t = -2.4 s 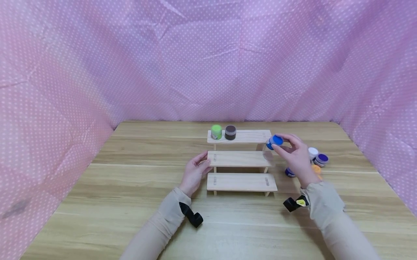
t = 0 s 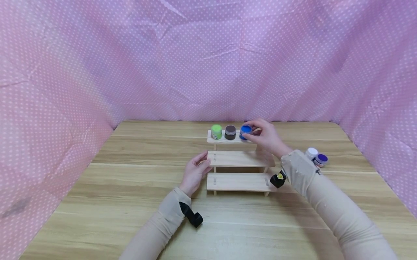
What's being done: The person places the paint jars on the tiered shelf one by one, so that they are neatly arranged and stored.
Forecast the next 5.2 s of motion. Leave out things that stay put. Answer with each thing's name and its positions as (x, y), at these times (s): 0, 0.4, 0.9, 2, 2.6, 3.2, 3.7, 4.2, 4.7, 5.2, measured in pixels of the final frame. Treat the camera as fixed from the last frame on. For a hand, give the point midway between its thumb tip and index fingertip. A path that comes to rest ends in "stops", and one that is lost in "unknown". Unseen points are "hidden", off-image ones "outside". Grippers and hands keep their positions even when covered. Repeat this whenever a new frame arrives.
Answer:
right hand: (243, 131) (243, 130) (249, 133) (271, 148) (288, 156) (309, 163) (318, 172) (317, 175) (315, 178) (315, 180)

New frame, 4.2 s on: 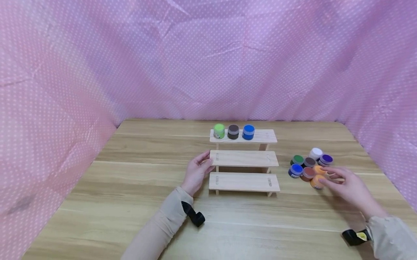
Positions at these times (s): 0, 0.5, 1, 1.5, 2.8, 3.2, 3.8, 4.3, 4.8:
orange paint jar: (317, 182) (318, 182) (318, 182) (319, 184) (321, 183) (320, 175) (302, 166) (285, 154) (272, 138)
right hand: (321, 176) (319, 179) (319, 181) (319, 184) (322, 182) (320, 173) (300, 164) (284, 152) (271, 135)

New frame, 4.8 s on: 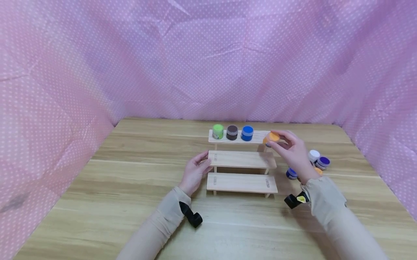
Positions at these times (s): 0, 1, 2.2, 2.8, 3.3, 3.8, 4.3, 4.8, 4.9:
orange paint jar: (271, 139) (263, 132) stops
right hand: (270, 136) (260, 130) (260, 131) (265, 130) (269, 143) (272, 155) (279, 162) (291, 166) (297, 167)

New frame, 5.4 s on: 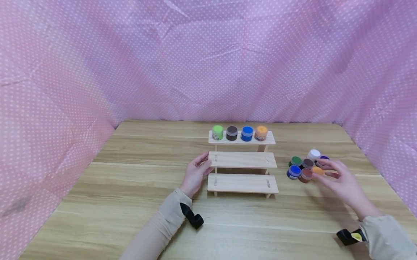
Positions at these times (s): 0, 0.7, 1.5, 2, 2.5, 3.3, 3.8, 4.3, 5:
right hand: (317, 169) (319, 173) (316, 177) (315, 176) (315, 176) (317, 179) (316, 179) (316, 178) (319, 167)

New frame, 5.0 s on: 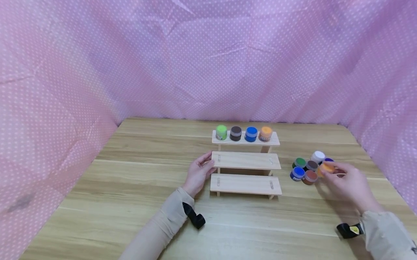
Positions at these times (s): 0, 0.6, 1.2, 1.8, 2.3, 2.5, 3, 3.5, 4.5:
orange paint jar: (325, 170) (303, 160) (269, 154) (245, 155) (230, 153) (226, 153) (223, 154) stops
right hand: (323, 170) (302, 157) (266, 154) (241, 154) (224, 154) (221, 153) (217, 154) (217, 154) (220, 154)

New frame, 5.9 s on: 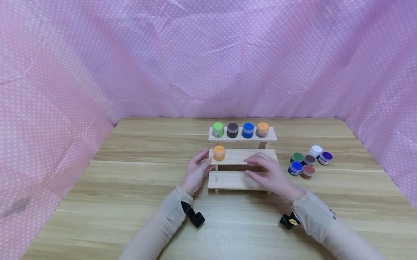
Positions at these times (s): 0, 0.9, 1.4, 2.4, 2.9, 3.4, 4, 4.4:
right hand: (244, 169) (274, 167) (295, 168) (315, 170) (310, 171) (306, 172) stops

